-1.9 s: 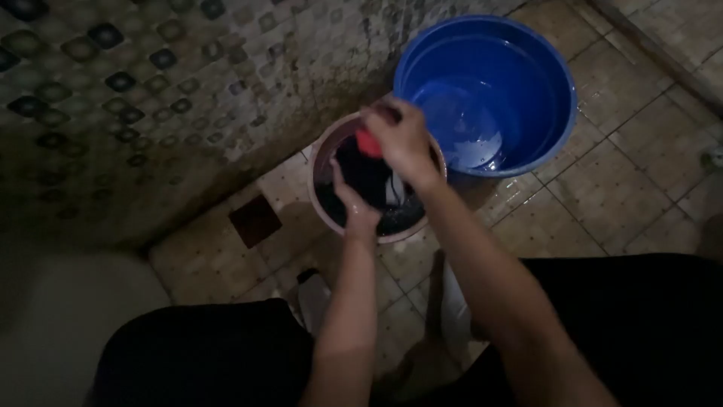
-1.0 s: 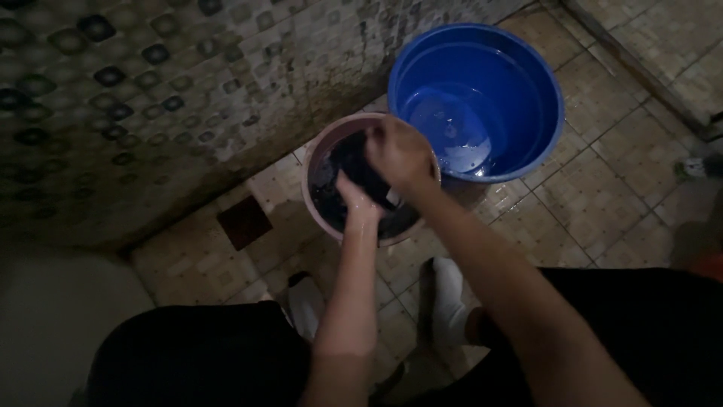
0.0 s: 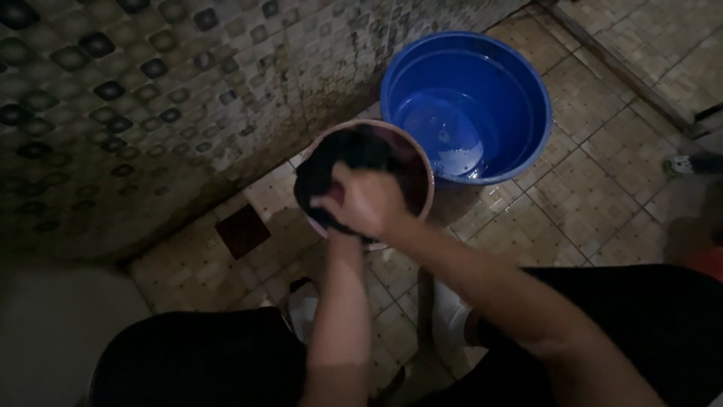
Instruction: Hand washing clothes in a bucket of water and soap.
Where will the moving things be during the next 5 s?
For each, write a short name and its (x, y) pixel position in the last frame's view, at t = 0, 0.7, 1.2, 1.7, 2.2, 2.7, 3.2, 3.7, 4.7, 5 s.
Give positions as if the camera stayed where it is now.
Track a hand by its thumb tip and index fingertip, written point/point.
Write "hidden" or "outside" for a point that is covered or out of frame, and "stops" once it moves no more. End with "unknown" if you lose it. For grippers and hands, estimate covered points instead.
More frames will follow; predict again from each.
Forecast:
black garment with red and white trim: (339, 167) (347, 167) (357, 168) (360, 177) (363, 186) (460, 72) (443, 145) (436, 143) stops
dark navy garment: hidden hidden hidden hidden hidden (367, 169) (367, 169) (357, 172) (362, 195) (356, 213)
left hand: (332, 178)/(348, 160) (337, 164)/(357, 155) (334, 166)/(354, 156) (334, 165)/(354, 154) (335, 170)/(353, 159) (339, 163)/(354, 165) (328, 170)/(335, 171) (346, 174)/(337, 174) (354, 230)/(346, 201) (361, 220)/(348, 202)
right hand: (328, 193)/(340, 174) (340, 203)/(346, 178) (355, 156)/(367, 125) (344, 214)/(343, 189) (353, 185)/(370, 157) (473, 55)/(512, 40) (472, 125)/(475, 120) (365, 189)/(358, 146) (368, 236)/(377, 211) (372, 223)/(379, 221)

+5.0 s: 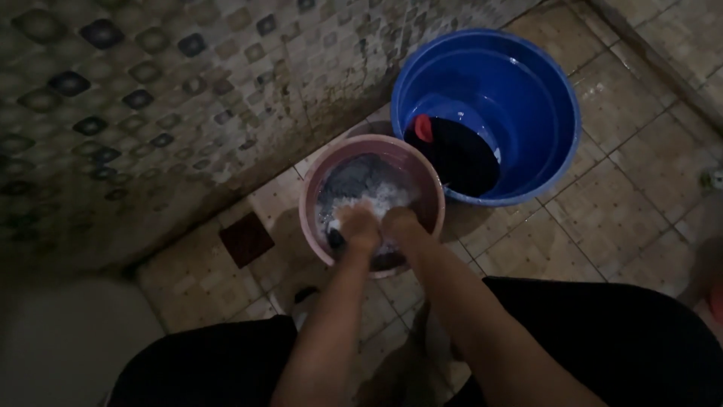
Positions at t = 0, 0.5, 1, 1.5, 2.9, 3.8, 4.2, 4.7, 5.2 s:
dark navy garment: (367, 226) (375, 226) (368, 235) (369, 232) (383, 223) (385, 191) (393, 262) (382, 226) (377, 220)
left hand: (372, 227)/(359, 208) (370, 228)/(365, 192) (367, 249)/(357, 202) (358, 233)/(352, 228) (344, 182)/(359, 176) (350, 182)/(370, 169) (356, 196)/(352, 196) (372, 234)/(361, 189) (370, 232)/(360, 195)
right hand: (384, 230)/(391, 226) (380, 236)/(389, 219) (372, 241)/(373, 197) (379, 227)/(385, 223) (450, 109)/(444, 89) outside/(517, 39) (411, 155)/(399, 134) (386, 255)/(385, 193) (379, 240)/(384, 194)

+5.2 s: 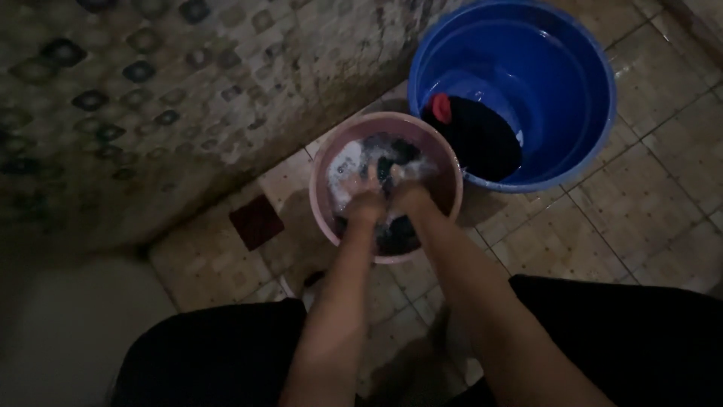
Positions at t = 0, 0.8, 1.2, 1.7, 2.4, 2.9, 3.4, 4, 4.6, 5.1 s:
dark navy garment: (389, 192) (405, 188) (410, 119) (404, 136) (396, 179) (370, 194) (391, 225) (402, 176) (351, 187) (382, 175)
left hand: (382, 209)/(372, 172) (350, 154)/(369, 156) (346, 174)/(381, 165) (341, 174)/(373, 162) (355, 168)/(385, 149) (362, 184)/(389, 162) (353, 175)/(378, 160) (354, 169)/(380, 155) (348, 175)/(372, 150) (351, 172)/(388, 162)
right hand: (391, 217)/(396, 172) (405, 140)/(423, 118) outside (440, 8)/outside (409, 146)/(411, 141) (345, 213)/(373, 199) (351, 185)/(380, 168) (399, 86)/(416, 89) (350, 200)/(372, 193) (399, 130)/(400, 120)

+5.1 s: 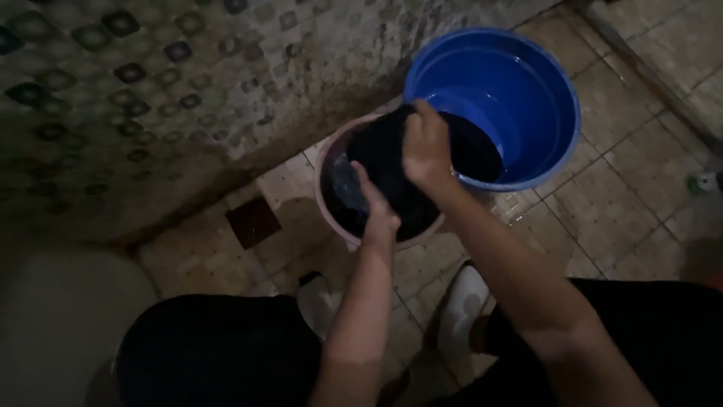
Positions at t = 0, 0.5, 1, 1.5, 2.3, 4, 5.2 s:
dark navy garment: (386, 164) (378, 172) (376, 173) (388, 188) (391, 210) (371, 98) (366, 167)
left hand: (355, 162)/(389, 156) (353, 164)/(375, 156) (341, 188)/(373, 169) (384, 179)/(353, 163) (382, 199)/(384, 193) (332, 145)/(363, 119) (356, 168)/(390, 156)
right hand: (407, 118)/(406, 111) (385, 141)/(400, 147) (348, 201)/(368, 188) (387, 183)/(396, 153) (377, 186)/(392, 152) unknown

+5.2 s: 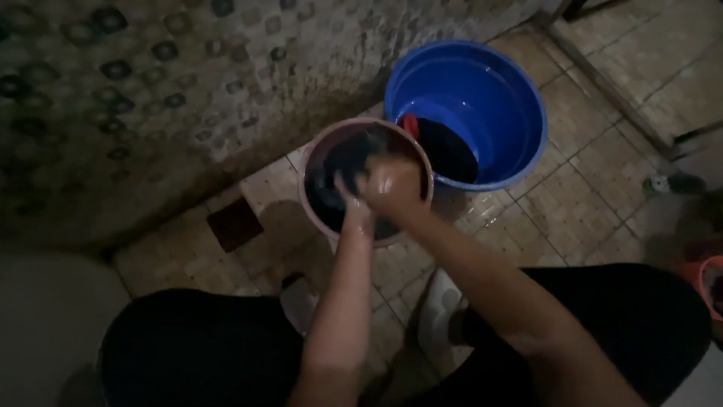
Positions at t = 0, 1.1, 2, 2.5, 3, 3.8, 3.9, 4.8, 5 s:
dark navy garment: (350, 170) (343, 184) (352, 190) (358, 188) (373, 153) (365, 172) (368, 180) (383, 202) (384, 221)
left hand: (340, 171)/(372, 159) (338, 176)/(356, 159) (336, 181)/(351, 167) (336, 181)/(353, 167) (350, 174)/(383, 171) (346, 176)/(365, 163) (353, 178)/(370, 169) (358, 172)/(366, 172) (382, 175)/(364, 168)
right hand: (361, 180)/(373, 168) (346, 173)/(352, 147) (350, 189)/(359, 170) (357, 162)/(371, 152) (351, 73)/(373, 80) (372, 145)/(389, 127) (375, 151)/(388, 134) (382, 156)/(376, 132) (379, 201)/(383, 177)

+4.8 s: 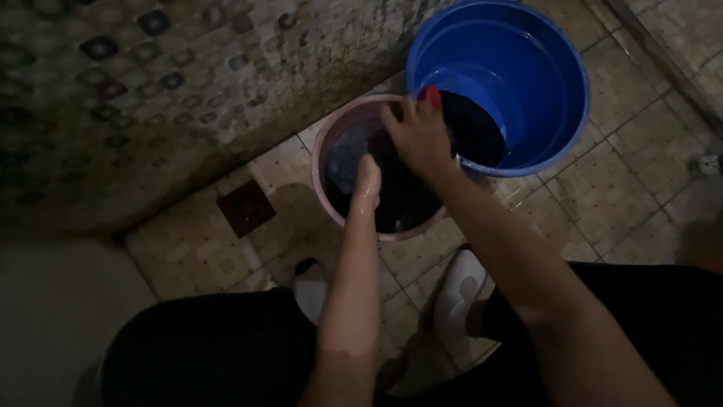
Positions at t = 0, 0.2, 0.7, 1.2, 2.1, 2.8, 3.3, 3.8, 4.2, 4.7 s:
dark navy garment: (398, 181) (398, 202) (382, 202) (383, 197) (367, 186) (370, 181) (408, 153) (371, 160) (371, 167) (398, 142)
left hand: (371, 148)/(379, 147) (396, 153)/(377, 144) (395, 223)/(375, 168) (382, 203)/(375, 197) (354, 189)/(351, 149) (366, 186)/(349, 147) (375, 156)/(362, 138) (327, 148)/(350, 126) (337, 163)/(367, 143) (351, 153)/(382, 150)
right hand: (397, 131)/(392, 105) (393, 180)/(398, 154) (395, 209)/(386, 163) (393, 188)/(396, 176) (379, 188)/(383, 178) (386, 193)/(388, 177) (407, 120)/(421, 80) (367, 129)/(381, 101) (371, 157)/(393, 154) (384, 94)/(393, 82)

